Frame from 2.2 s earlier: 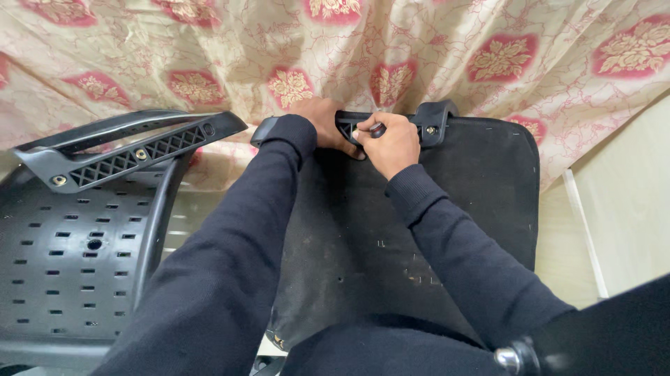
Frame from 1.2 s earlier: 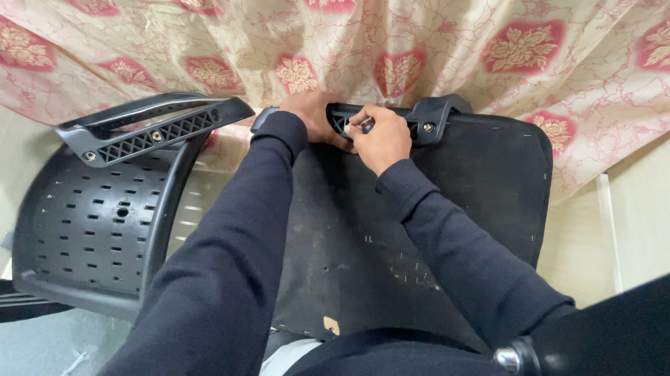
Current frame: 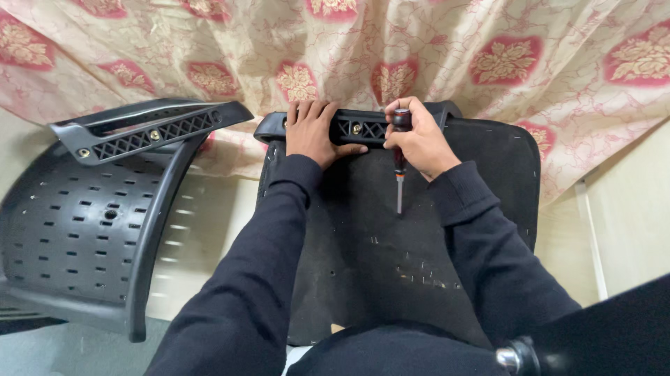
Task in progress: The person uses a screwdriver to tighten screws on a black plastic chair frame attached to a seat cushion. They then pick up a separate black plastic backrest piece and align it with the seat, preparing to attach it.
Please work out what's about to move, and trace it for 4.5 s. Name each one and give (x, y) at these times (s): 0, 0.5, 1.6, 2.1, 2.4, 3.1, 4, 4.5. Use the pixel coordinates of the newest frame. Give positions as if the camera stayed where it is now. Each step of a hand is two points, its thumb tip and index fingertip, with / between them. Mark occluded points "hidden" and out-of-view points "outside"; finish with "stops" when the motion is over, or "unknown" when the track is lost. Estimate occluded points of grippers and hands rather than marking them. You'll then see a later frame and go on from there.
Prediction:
black and red screwdriver: (400, 155) (422, 91) (365, 96) (366, 91) (361, 104) (356, 102) (353, 96) (356, 101)
left hand: (364, 152)/(335, 104) (362, 136)/(349, 112) (355, 125)/(351, 118) (356, 121)/(351, 118) (356, 123)/(352, 117) (354, 122)/(349, 122) (353, 119)/(349, 111) (352, 126)/(348, 123)
right hand: (383, 139)/(386, 112) (410, 82)/(450, 68) (350, 102)/(350, 69) (359, 100)/(356, 54) (345, 109)/(361, 83) (337, 104)/(357, 82) (348, 106)/(352, 75) (338, 105)/(365, 88)

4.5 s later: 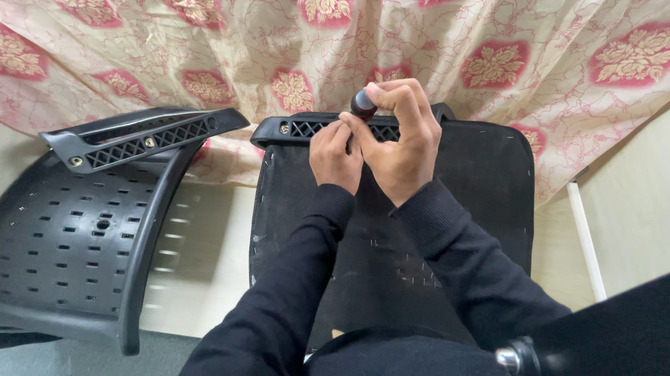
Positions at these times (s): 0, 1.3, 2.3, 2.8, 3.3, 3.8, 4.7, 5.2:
black and red screwdriver: (361, 108) (363, 110) (349, 102) (348, 110) (355, 108) (352, 111) (356, 100) (355, 94)
right hand: (346, 112)/(373, 96) (348, 113)/(356, 83) (345, 116)/(346, 66) (333, 124)/(326, 85) (336, 116)/(355, 95) (349, 127)/(326, 88) (342, 107)/(347, 67) (338, 101)/(355, 66)

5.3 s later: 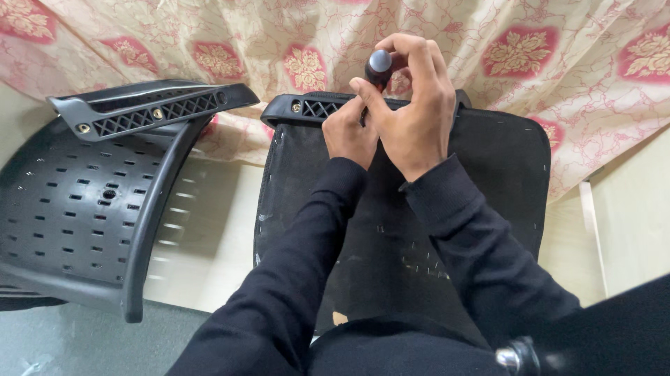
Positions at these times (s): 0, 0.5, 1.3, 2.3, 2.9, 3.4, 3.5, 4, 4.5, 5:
black and red screwdriver: (377, 73) (378, 80) (379, 82) (382, 94) (380, 84) (368, 88) (363, 91) (366, 81) (365, 82) (378, 79)
left hand: (374, 106)/(373, 100) (373, 105)/(368, 108) (379, 122)/(364, 100) (384, 137)/(355, 99) (383, 137)/(355, 100) (383, 136)/(356, 106) (381, 135)/(356, 104) (378, 136)/(357, 104) (380, 136)/(355, 103) (383, 140)/(358, 108)
right hand: (359, 81)/(384, 44) (360, 88)/(375, 48) (365, 91)/(378, 55) (376, 101)/(392, 76) (372, 91)/(389, 63) (373, 97)/(374, 71) (367, 101)/(369, 77) (361, 92)/(374, 75) (356, 95)/(369, 80) (375, 88)/(386, 66)

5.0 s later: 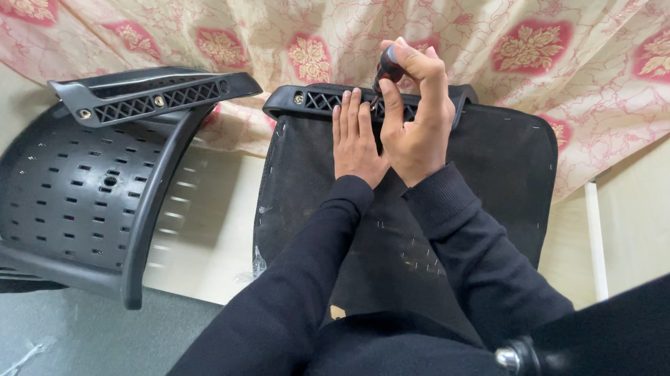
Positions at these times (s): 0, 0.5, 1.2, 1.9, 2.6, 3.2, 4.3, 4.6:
right hand: (384, 79)/(396, 57) (379, 80)/(386, 64) (383, 83)/(401, 66) (376, 78)/(399, 66) (384, 73)/(400, 42) (362, 80)/(399, 48) (386, 75)/(397, 33) (384, 74)/(388, 40)

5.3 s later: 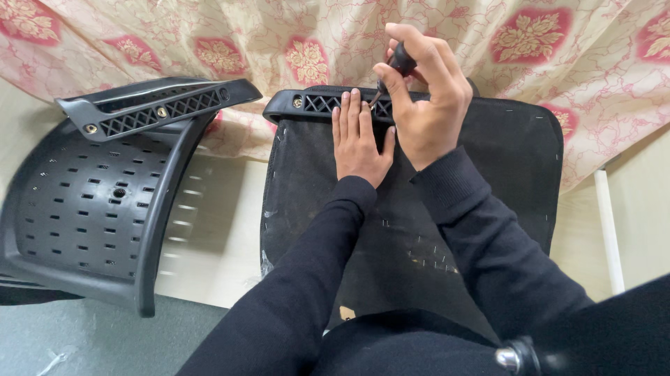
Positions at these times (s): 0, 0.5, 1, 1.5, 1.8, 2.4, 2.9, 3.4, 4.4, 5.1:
black and red screwdriver: (396, 67) (390, 71) (398, 74) (399, 71) (387, 80) (409, 85) (407, 75) (405, 65) (401, 51) (384, 60)
left hand: (389, 129)/(364, 102) (389, 132)/(365, 103) (390, 129)/(364, 101) (390, 128)/(365, 99) (400, 121)/(370, 90) (408, 100)/(401, 72) (427, 95)/(408, 87) (415, 77)/(414, 69) (408, 71)/(405, 73) (390, 77)/(391, 83)
right hand: (379, 64)/(395, 29) (390, 79)/(397, 25) (378, 83)/(403, 42) (401, 76)/(412, 37) (377, 87)/(391, 52) (366, 91)/(399, 30) (412, 7)/(399, 55) (396, 16)/(383, 41) outside/(380, 57) (363, 8)/(361, 65)

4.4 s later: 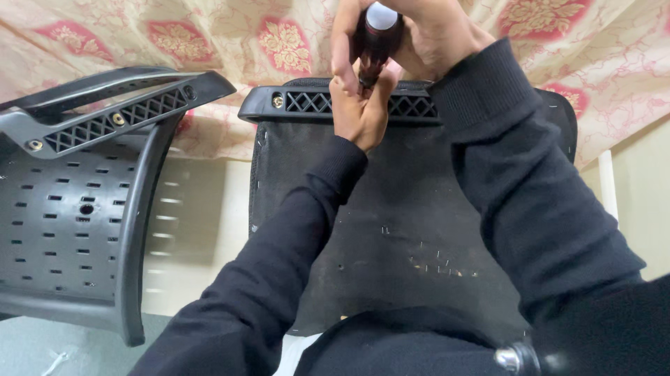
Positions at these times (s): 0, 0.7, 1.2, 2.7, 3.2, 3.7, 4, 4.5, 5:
black and red screwdriver: (375, 50) (357, 59) (377, 46) (338, 61) (366, 67) (356, 69) (356, 64) (356, 66) (345, 64)
left hand: (386, 68)/(383, 69) (368, 74)/(369, 79) (373, 86)/(354, 65) (364, 81)/(357, 84) (364, 89)/(351, 92) (364, 82)/(354, 85) (363, 85)/(354, 84) (368, 82)/(356, 82) (369, 79)/(358, 80)
right hand: outside/(350, 64) (325, 9)/(330, 73) outside/(374, 24) (328, 64)/(315, 40) (324, 72)/(373, 45) (366, 75)/(360, 39) (349, 81)/(357, 32) (350, 70)/(357, 43) (348, 81)/(342, 45)

